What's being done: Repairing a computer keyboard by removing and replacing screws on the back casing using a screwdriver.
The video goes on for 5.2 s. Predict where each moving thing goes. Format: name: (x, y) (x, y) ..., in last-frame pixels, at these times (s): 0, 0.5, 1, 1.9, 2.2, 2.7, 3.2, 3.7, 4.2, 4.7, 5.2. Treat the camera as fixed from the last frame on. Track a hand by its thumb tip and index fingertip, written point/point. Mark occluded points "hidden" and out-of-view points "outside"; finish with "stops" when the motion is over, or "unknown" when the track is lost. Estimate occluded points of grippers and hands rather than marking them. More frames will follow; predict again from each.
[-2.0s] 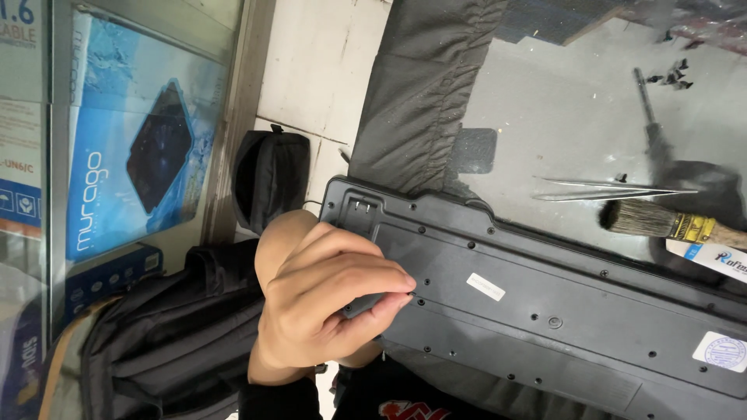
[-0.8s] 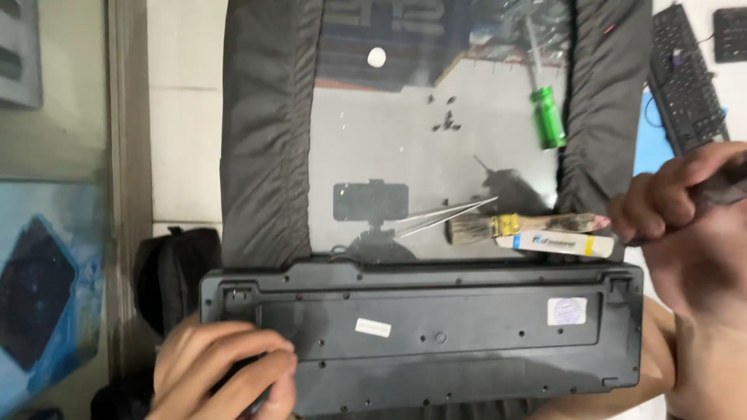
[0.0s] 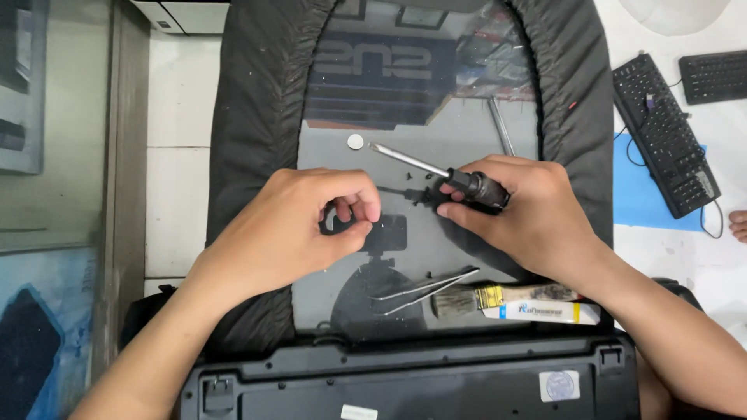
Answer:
screwdriver with clear handle and black collar: (465, 183) (446, 166) (426, 164) (492, 162) (475, 184) (460, 197) (478, 150) (451, 169) (450, 186) (440, 210) (493, 154)
small black screw: hidden hidden hidden (387, 236) (398, 250) (399, 257) hidden hidden hidden hidden hidden
small black screw: hidden hidden hidden (434, 228) (421, 246) (412, 256) hidden hidden hidden hidden hidden
left hand: (365, 229)/(364, 233) (368, 209)/(368, 213) (365, 210)/(365, 214) (377, 232)/(381, 236) (391, 248)/(391, 248) (392, 259)/(388, 244) (378, 212)/(383, 213) (383, 210)/(391, 208) stops
right hand: (440, 212)/(452, 195) (438, 184)/(437, 159) (408, 189)/(418, 159) (436, 227)/(428, 225) (425, 248)/(420, 236) (417, 260)/(412, 232) (466, 178)/(460, 175) (450, 187)/(438, 175) (438, 210)/(441, 186) (452, 219)/(428, 196) (461, 173)/(463, 174)

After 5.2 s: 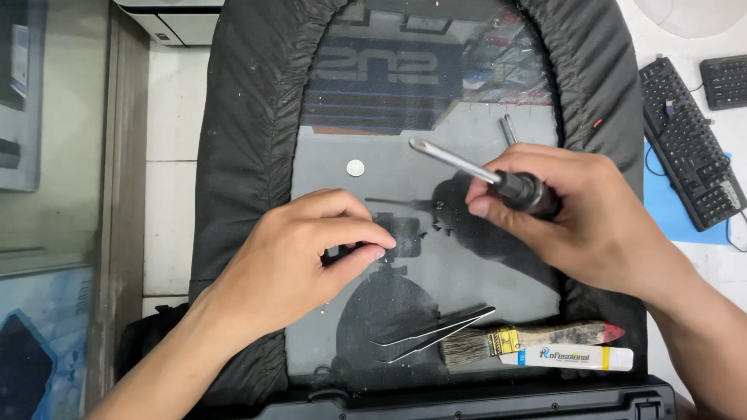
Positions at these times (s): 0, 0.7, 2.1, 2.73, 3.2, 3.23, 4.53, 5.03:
screwdriver with clear handle and black collar: (512, 187) (453, 232) (480, 225) (450, 229) (675, 83) (681, 79) hidden (653, 398)
left hand: (382, 248)/(393, 244) (383, 254)/(393, 241) (358, 258)/(382, 238) (364, 252)/(379, 240) (376, 261)/(383, 246) (377, 261)/(384, 246) (352, 271)/(348, 284) outside
right hand: (474, 208)/(477, 209) (489, 232)/(433, 219) (497, 224)/(454, 206) (474, 233)/(446, 209) (557, 147)/(568, 137) (561, 149)/(570, 138) (620, 215)/(616, 209) (564, 403)/(561, 397)

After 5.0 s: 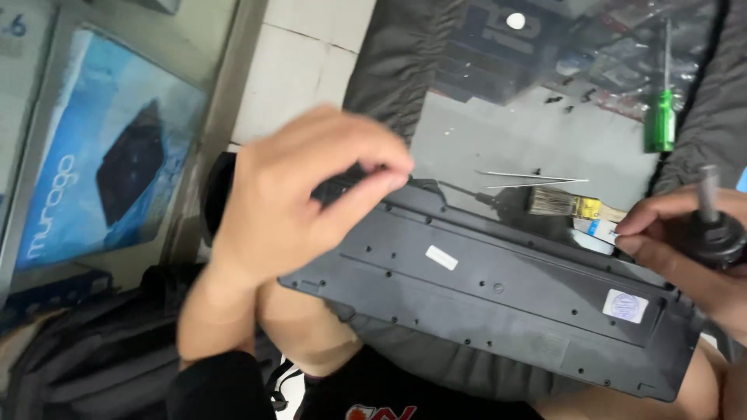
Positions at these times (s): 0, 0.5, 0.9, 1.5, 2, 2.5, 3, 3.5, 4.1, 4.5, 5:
screwdriver with clear handle and black collar: (714, 231) (639, 238) (583, 234) (579, 230) (600, 230) (624, 224) (630, 222) (629, 224) (634, 225) (633, 223) (636, 218)
left hand: (403, 167)/(404, 175) (340, 234)/(342, 245) (335, 251)/(344, 269) (342, 238)/(358, 243) (359, 238)/(360, 241) (370, 227)/(369, 233) (368, 226)/(368, 231) (364, 231)/(368, 231) (353, 239)/(371, 240) (351, 237)/(370, 240) (357, 236)/(361, 238)
right hand: (625, 237)/(625, 232) (589, 246)/(584, 243) (557, 246)/(556, 241) (551, 237)/(552, 234) (565, 233)/(564, 226) (587, 229)/(576, 220) (590, 225)/(584, 220) (591, 228)/(585, 223) (594, 227)/(588, 221) stops

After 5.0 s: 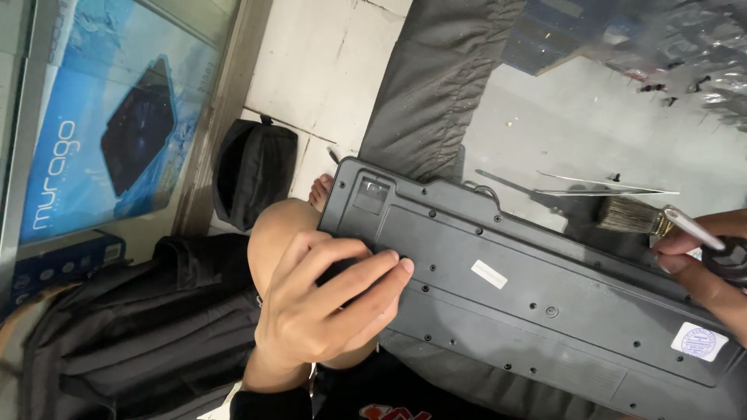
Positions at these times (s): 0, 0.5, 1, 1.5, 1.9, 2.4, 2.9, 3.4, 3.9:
screwdriver with clear handle and black collar: (726, 251) (651, 308) (560, 329) (543, 325) (536, 335) (685, 375) (671, 373) (657, 370) (656, 372)
left hand: (399, 267)/(402, 269) (403, 270)/(415, 268) (407, 271)/(413, 267) (401, 273)/(408, 266) (401, 274)/(407, 267) outside/(514, 354) (546, 396)/(546, 347) (540, 388)/(541, 322) (540, 383)/(541, 323)
right hand: (666, 253)/(665, 250) (624, 318)/(611, 300) (613, 330)/(557, 319) (593, 327)/(543, 314) (581, 330)/(544, 307) outside/(742, 342) unknown

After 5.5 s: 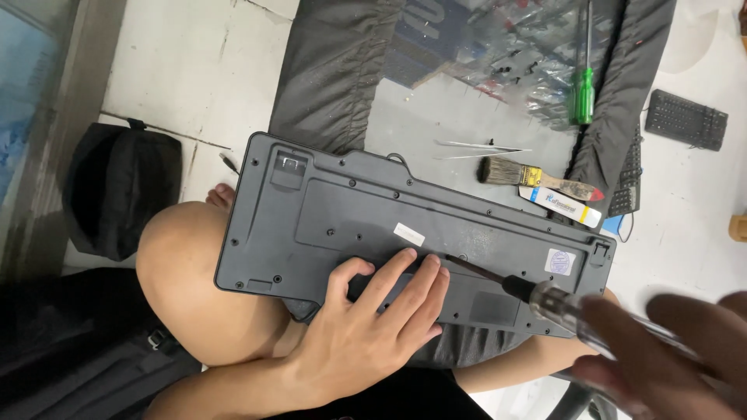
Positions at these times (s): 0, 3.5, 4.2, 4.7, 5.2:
screwdriver with clear handle and black collar: (524, 291) (596, 261) (544, 273) (549, 287) (512, 286)
left hand: (444, 312)/(440, 274) (446, 363)/(440, 326) (348, 281)/(320, 253) (341, 276)/(329, 228) (342, 273)/(327, 224)
right hand: (585, 342)/(597, 313) (696, 313)/(698, 263) (692, 352)/(678, 281) (650, 352)/(655, 318) (613, 350)/(629, 306)

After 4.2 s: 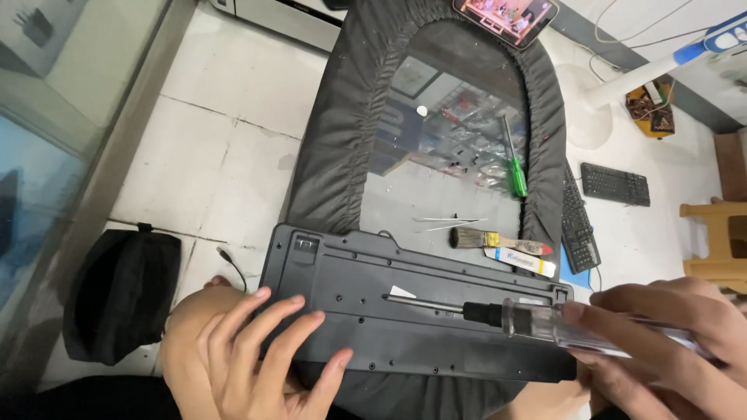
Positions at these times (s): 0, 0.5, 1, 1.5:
screwdriver with clear handle and black collar: (490, 315) (508, 333) (469, 328) (436, 313)
left hand: (343, 340)/(319, 320) (337, 336)/(325, 299) (338, 333)/(323, 295) (324, 321)/(315, 299)
right hand: (598, 359)/(574, 306) (592, 375)/(586, 345) (545, 366)/(546, 329) (513, 337)/(498, 308)

